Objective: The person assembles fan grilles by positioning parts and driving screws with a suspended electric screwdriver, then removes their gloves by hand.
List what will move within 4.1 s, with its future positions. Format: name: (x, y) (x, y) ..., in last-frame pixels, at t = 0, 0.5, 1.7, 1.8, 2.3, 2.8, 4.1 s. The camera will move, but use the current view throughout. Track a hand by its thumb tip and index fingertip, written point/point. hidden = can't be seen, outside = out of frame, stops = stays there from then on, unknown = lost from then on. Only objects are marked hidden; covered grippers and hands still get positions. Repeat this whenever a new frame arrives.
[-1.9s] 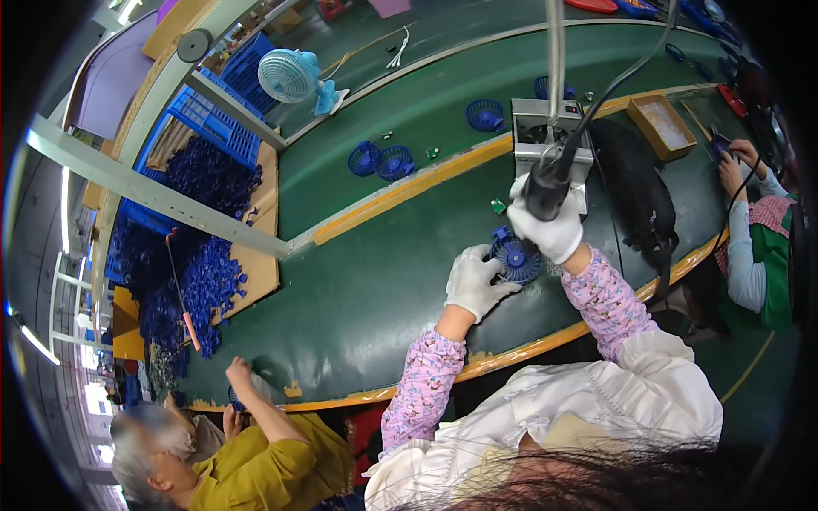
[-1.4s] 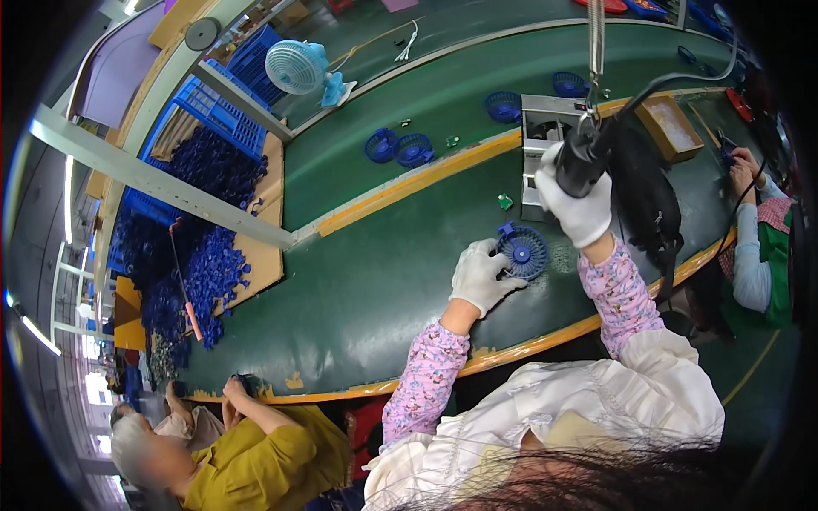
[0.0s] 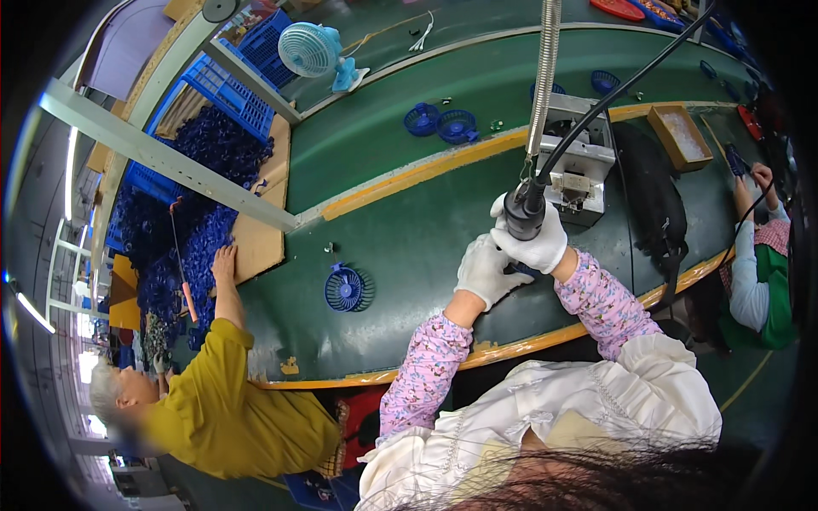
black electric screwdriver: (524, 212) (528, 218) (611, 144) (609, 135) (594, 171) (576, 197) (612, 137)
blue round fan grille: (521, 266) (520, 269) (340, 175) stops
blue round fan grille: (345, 289) (345, 289) (342, 267) (345, 285) (524, 245) (543, 252) (553, 253)
left hand: (527, 276)/(516, 258) (527, 277)/(516, 248) (351, 259)/(338, 262) (343, 281)/(338, 292) (515, 275)/(499, 263) (540, 283)/(523, 273) (544, 284)/(531, 271)
right hand: (496, 233)/(496, 215) (498, 239)/(499, 223) (565, 154)/(572, 140) (570, 145)/(577, 134) (553, 188)/(559, 171) (538, 212)/(548, 198) (570, 147)/(576, 136)

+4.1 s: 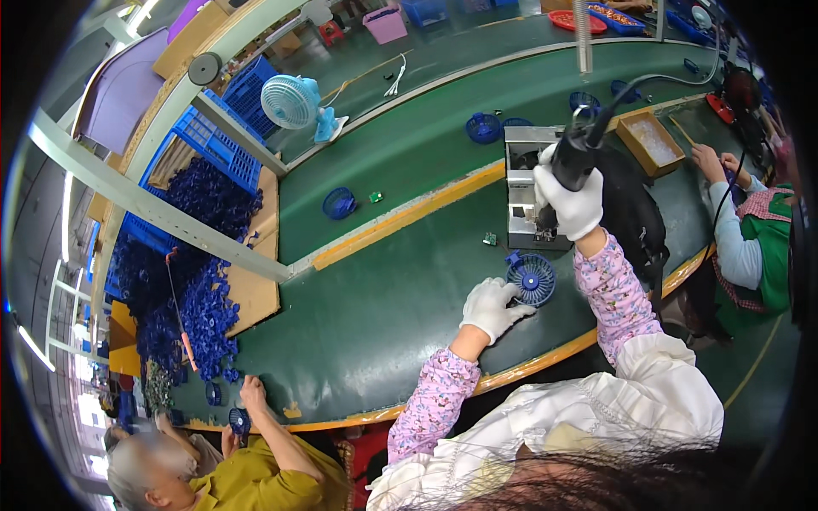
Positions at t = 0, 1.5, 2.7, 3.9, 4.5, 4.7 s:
black electric screwdriver: (574, 160) (502, 221) (496, 226) hidden (501, 225) (501, 226)
blue round fan grille: (530, 280) (366, 193) stops
left hand: (530, 310)/(515, 299) (428, 274)/(418, 267) (472, 286)/(465, 281) stops
right hand: (534, 177)/(540, 165) (478, 270)/(477, 252) (477, 272)/(479, 270) unknown

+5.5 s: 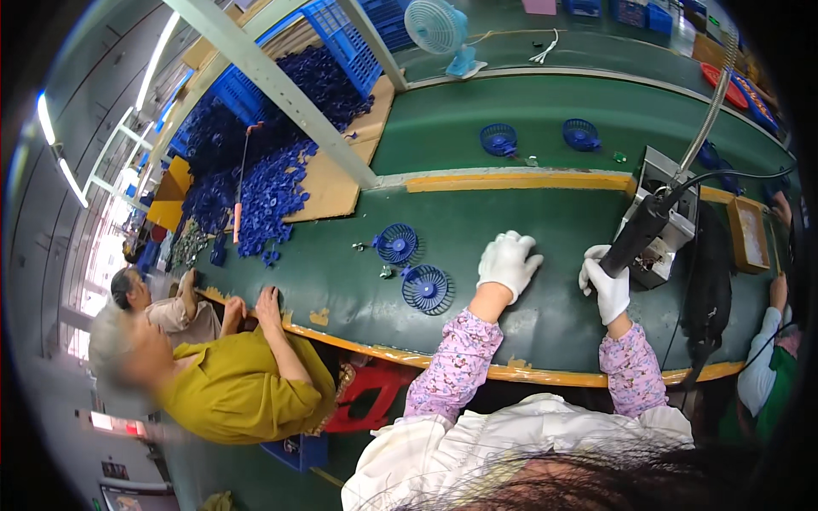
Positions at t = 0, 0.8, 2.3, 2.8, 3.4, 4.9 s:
black electric screwdriver: (635, 235) (693, 220) (628, 225) (696, 222) (633, 257) (670, 253)
blue round fan grille: (397, 243) (397, 243) (581, 261) (578, 260) (573, 261) (596, 286)
blue round fan grille: (426, 287) (378, 270) (600, 299) (603, 298) (599, 305) (612, 341)
left hand: (537, 260)/(530, 249) (421, 265)/(404, 248) (576, 320)/(570, 295) (583, 326)/(574, 306) (587, 328)/(580, 306) (593, 361)/(596, 334)
right hand: (585, 262)/(588, 256) (673, 206)/(667, 191) (599, 239)/(607, 231) (658, 214)/(667, 204) (596, 261)/(604, 251) (631, 256)/(634, 238)

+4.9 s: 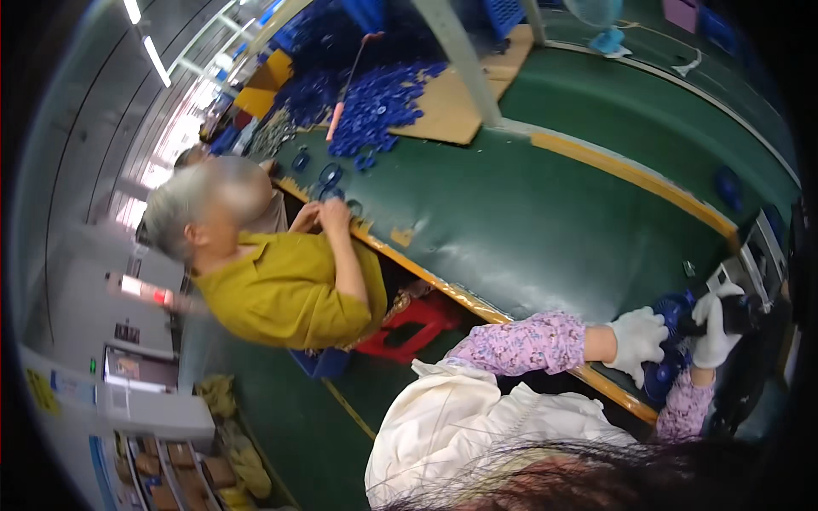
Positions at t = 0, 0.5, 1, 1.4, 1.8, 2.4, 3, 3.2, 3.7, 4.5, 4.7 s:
black electric screwdriver: (739, 314) (755, 304) (767, 294) (745, 305) (703, 287) (742, 285) (677, 254) (691, 249) stops
blue round fan grille: (672, 313) (666, 304) (660, 296) (693, 312) (694, 306) (744, 298) (736, 184) stops
blue round fan grille: (662, 373) (659, 362) (656, 351) (680, 367) (681, 364) (739, 339) (763, 187) stops
left hand: (634, 385)/(647, 359) (642, 384)/(651, 359) (632, 379)/(644, 355) (626, 384)/(645, 361) (625, 381)/(641, 357) (605, 297)/(622, 273) (621, 222)/(619, 193) (620, 247)/(624, 223) (622, 269)/(632, 241) unknown

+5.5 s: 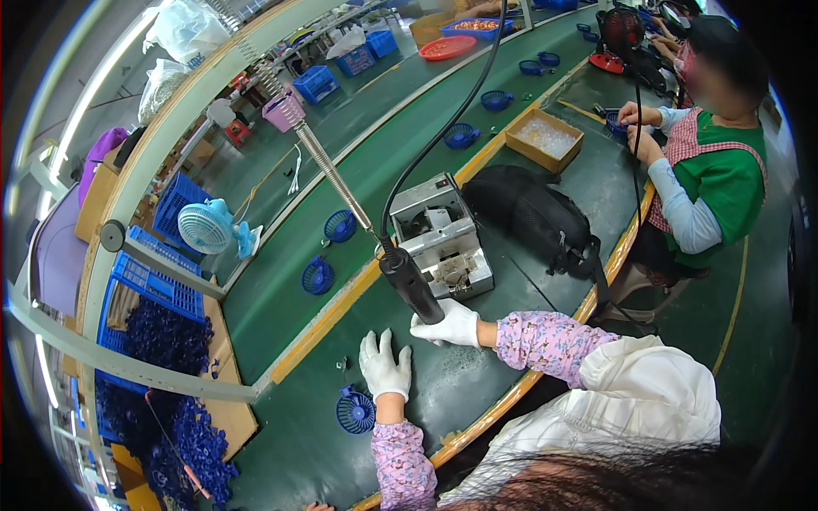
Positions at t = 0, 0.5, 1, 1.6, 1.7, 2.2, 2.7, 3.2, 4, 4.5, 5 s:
black electric screwdriver: (410, 285) (411, 285) (410, 284) (410, 286) (409, 286) (448, 262) (455, 228) (476, 238) (476, 251) (450, 245) (442, 267)
blue round fan grille: (357, 411) (357, 411) (357, 411) (357, 411) (357, 411) (357, 411) (357, 411) (357, 411) (357, 411) (411, 363) (444, 328)
right hand: (411, 332)/(418, 331) (411, 333)/(419, 332) (411, 332)/(418, 331) (411, 333)/(419, 332) (410, 333)/(417, 332) (441, 326)/(415, 300) (438, 248)/(428, 233) (469, 198)/(448, 219) (500, 216)/(446, 241) (459, 252)/(419, 235) (454, 283)/(416, 275)

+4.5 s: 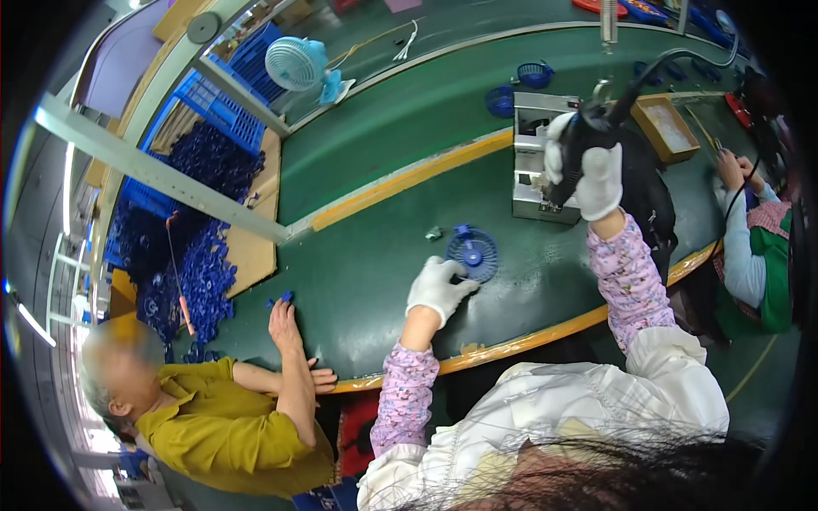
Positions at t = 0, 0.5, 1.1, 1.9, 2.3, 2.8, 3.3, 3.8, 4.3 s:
black electric screwdriver: (582, 151) (562, 169) (536, 181) (520, 193) (510, 195) (509, 186) (501, 180) stops
blue round fan grille: (472, 257) (523, 235) (525, 236) (521, 242) (527, 239) (427, 128) stops
left hand: (474, 285)/(461, 276) (524, 271)/(506, 261) (523, 272)/(503, 265) (525, 274)/(505, 264) (523, 273)/(503, 260) (470, 239)/(463, 225) (472, 245)/(465, 227) stops
right hand: (597, 157)/(548, 131) (576, 185)/(526, 168) (549, 189)/(508, 185) (524, 209)/(490, 200) (522, 210)/(486, 213) (483, 243)/(483, 243) (481, 230)/(484, 233) stops

